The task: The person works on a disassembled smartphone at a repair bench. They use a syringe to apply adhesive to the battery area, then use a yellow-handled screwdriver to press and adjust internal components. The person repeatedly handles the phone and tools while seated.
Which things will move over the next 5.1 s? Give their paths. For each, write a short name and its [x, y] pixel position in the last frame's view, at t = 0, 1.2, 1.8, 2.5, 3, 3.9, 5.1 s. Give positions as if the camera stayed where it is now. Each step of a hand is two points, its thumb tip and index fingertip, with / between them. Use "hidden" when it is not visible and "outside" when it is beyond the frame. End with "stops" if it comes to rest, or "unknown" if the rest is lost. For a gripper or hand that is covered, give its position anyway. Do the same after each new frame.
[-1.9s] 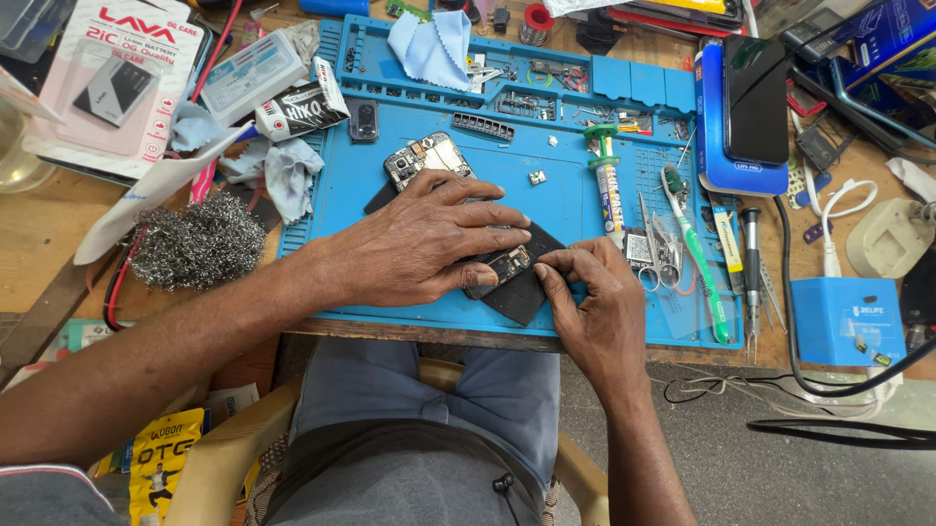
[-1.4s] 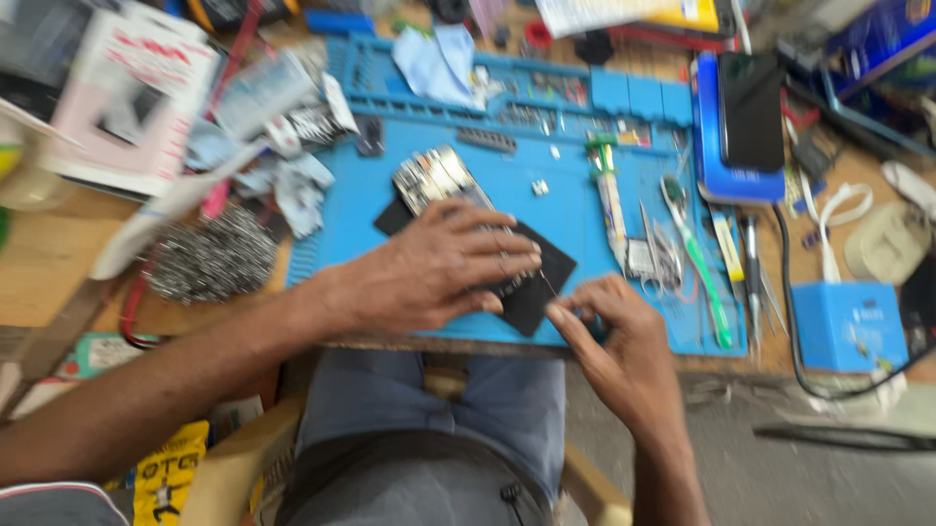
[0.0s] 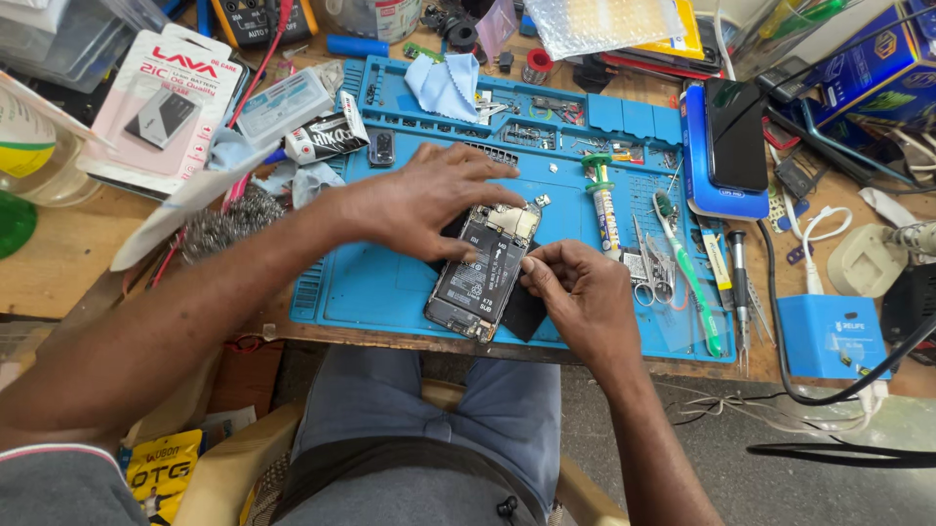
left hand: [469, 260]/[520, 202] [466, 300]/[492, 255] [471, 296]/[499, 248] [477, 289]/[503, 258] [470, 313]/[506, 275] [478, 316]/[507, 258] [478, 320]/[500, 262]
right hand: [530, 262]/[530, 265] [544, 258]/[548, 253] [561, 288]/[564, 284] [530, 249]/[534, 240] [534, 254]/[537, 247] [546, 257]/[546, 241] [535, 285]/[512, 248]

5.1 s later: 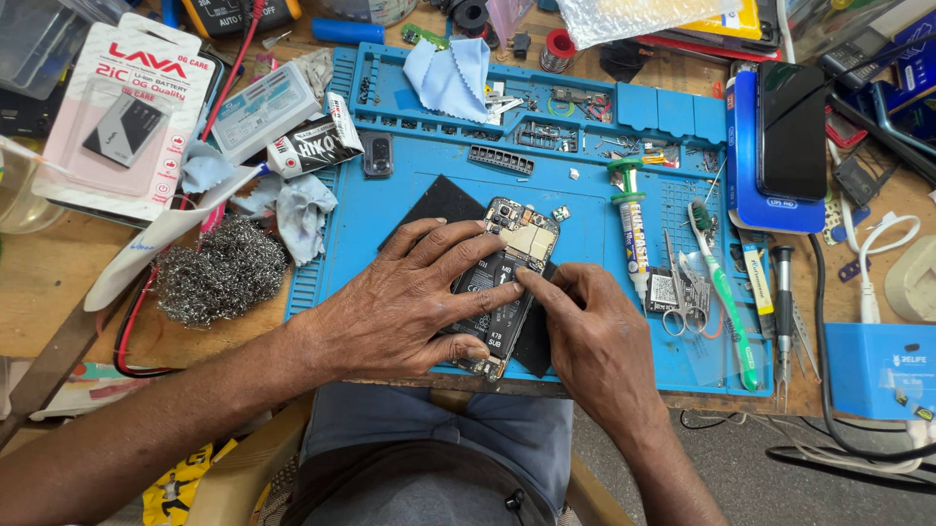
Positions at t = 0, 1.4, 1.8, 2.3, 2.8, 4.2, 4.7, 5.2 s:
syringe with green plunger: [632, 226] [630, 212] [669, 235] [632, 244] [626, 241] [628, 249] stops
right hand: [552, 308]/[526, 269] [619, 229]/[646, 173] [646, 240]/[815, 204] [601, 252]/[728, 215] [601, 250]/[718, 212] [603, 255]/[720, 225] stops

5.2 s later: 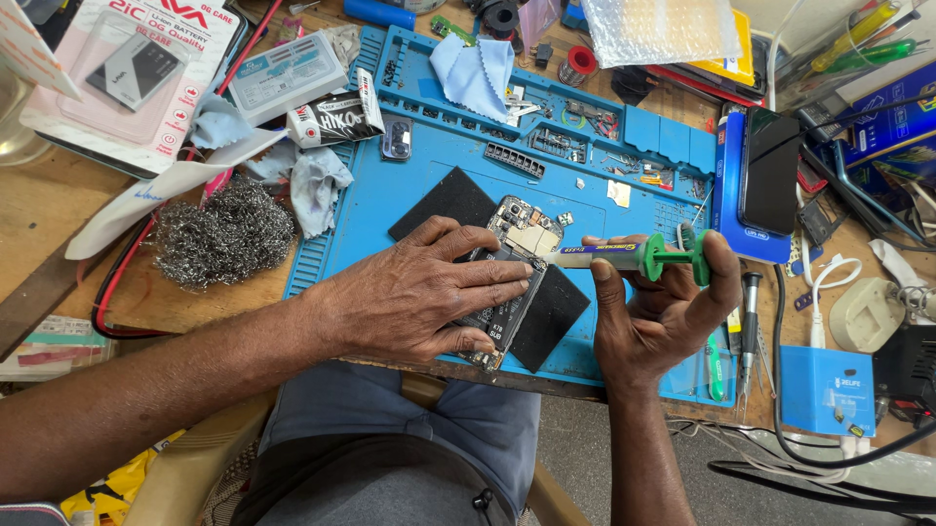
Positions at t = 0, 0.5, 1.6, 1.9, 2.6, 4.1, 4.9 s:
opened smartphone with exposed battery: [503, 282] [503, 283] [504, 284] [503, 284] [502, 284] [491, 275] [486, 272]
syringe with green plunger: [626, 257] [626, 259] [672, 266] [680, 285] stops
left hand: [492, 355]/[520, 281] [492, 356]/[521, 281] [491, 353]/[518, 283] [490, 349]/[521, 284] [493, 340]/[525, 269] [458, 322]/[499, 276] [357, 312]/[413, 238]
right hand: [599, 263]/[709, 244] [599, 264]/[710, 246] [657, 276]/[713, 224] [560, 273]/[559, 257] [610, 302]/[617, 282] [522, 321]/[525, 299] [528, 336]/[540, 307]

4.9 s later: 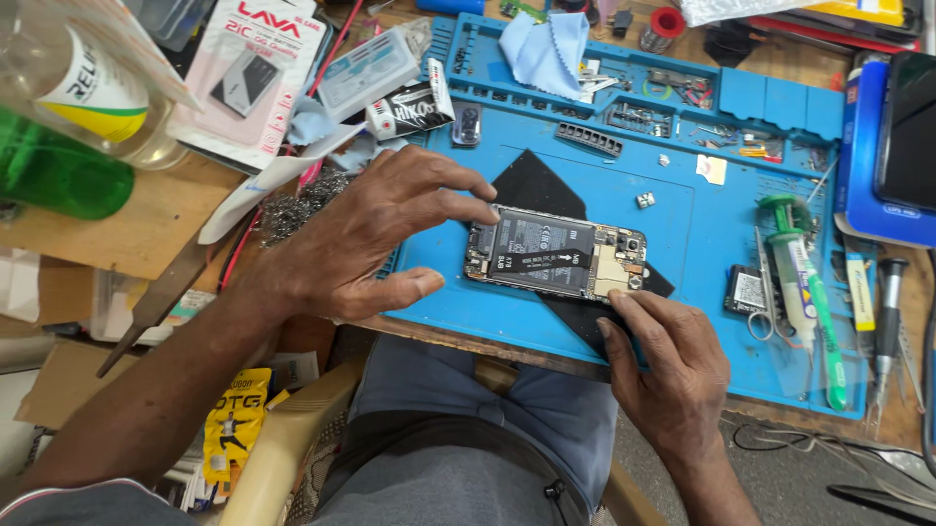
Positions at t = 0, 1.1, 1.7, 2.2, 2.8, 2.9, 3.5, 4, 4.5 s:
left hand: [425, 291]/[479, 218] [559, 267]/[581, 235] [526, 277]/[535, 267] [545, 273]/[531, 261] [544, 266]/[536, 260] [545, 267]/[536, 258] [542, 273]/[536, 263] [546, 273]/[541, 257] [567, 284]/[578, 264]
right hand: [604, 324]/[617, 292] [607, 303]/[619, 273] [614, 296]/[626, 270] [605, 293]/[618, 266] [572, 295]/[589, 265] [571, 295]/[590, 265] [575, 284]/[595, 276] [587, 287]/[597, 279] [587, 282]/[597, 273]

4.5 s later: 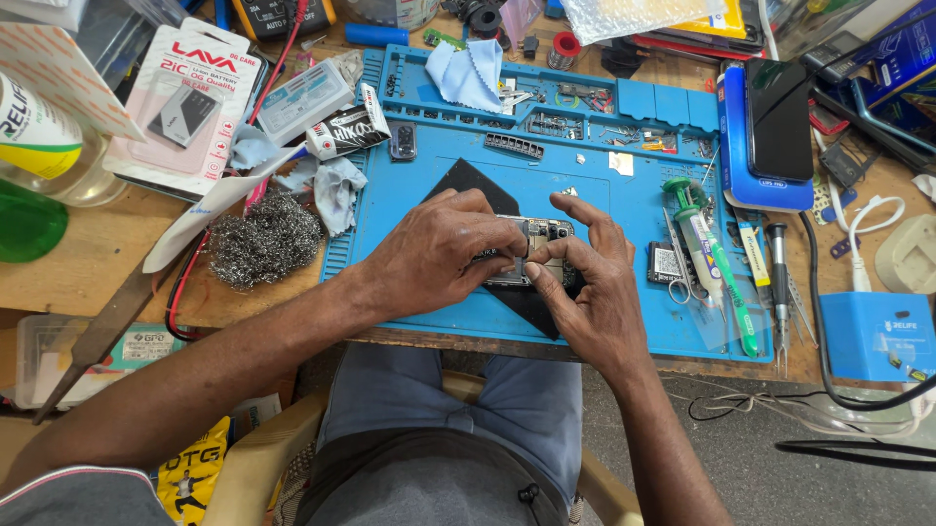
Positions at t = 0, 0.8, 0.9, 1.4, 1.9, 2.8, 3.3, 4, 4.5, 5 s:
opened smartphone with exposed battery: [500, 251] [496, 250] [497, 250] [495, 249] [496, 250] [495, 248] [494, 249] [494, 248] [455, 231] [490, 244]
yellow-handled soldering iron: hidden hidden hidden hidden hidden hidden hidden hidden outside [900, 389]
left hand: [508, 274]/[515, 254] [490, 274]/[508, 261] [494, 271]/[509, 257] [503, 265]/[502, 258] [502, 264]/[504, 253] [510, 313]/[517, 260] [506, 315]/[515, 260] [501, 314]/[487, 277] [454, 302]/[474, 252] [496, 300]/[511, 258]
right hand: [527, 272]/[535, 263] [561, 278]/[565, 263] [559, 279]/[563, 264] [551, 287]/[551, 269] [523, 297]/[521, 263] [565, 295]/[553, 266] [564, 295]/[554, 266] [580, 309]/[577, 283] outside outside

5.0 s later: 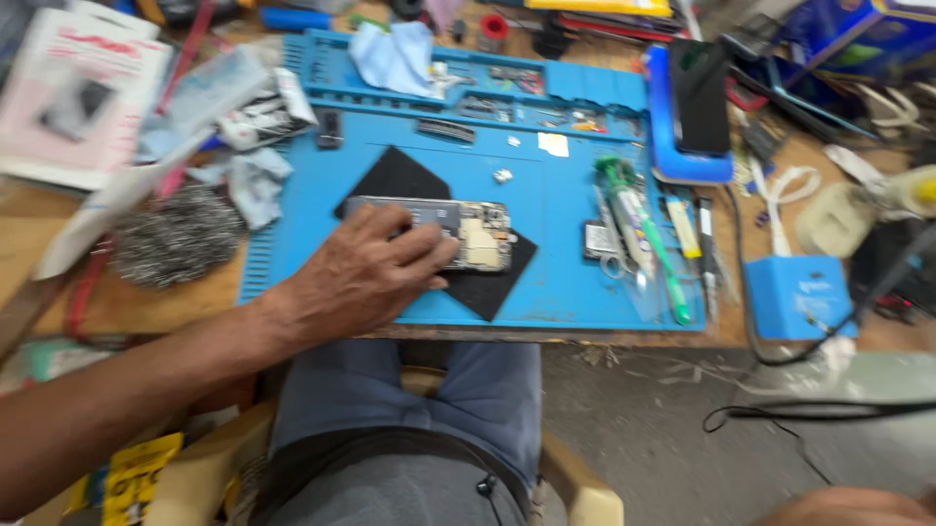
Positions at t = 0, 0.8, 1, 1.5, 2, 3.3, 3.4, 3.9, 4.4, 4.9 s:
yellow-handled soldering iron: [828, 354] [605, 346] [508, 346] [261, 366] [265, 336] [300, 362] [381, 385] [583, 335] [574, 347] [576, 349]
ball of steel wool: [175, 237] [175, 237] [192, 228] [194, 275] [217, 271] [207, 274] [183, 244] [166, 245] stops
left hand: [439, 291]/[451, 247] [195, 215]/[163, 147] [209, 273]/[186, 213] [195, 294]/[172, 233] [205, 289]/[203, 256] [190, 293]/[189, 247] [179, 273]/[159, 203] [320, 293]/[348, 242] [320, 285]/[364, 244] [328, 282]/[364, 224]
right hand: outside [575, 325]/[596, 315] [487, 341]/[498, 320] [255, 362]/[235, 336] [279, 339]/[272, 320] [301, 353]/[300, 339] [387, 379]/[388, 361] [566, 361]/[580, 314] [556, 369]/[570, 322] [558, 368]/[570, 325]

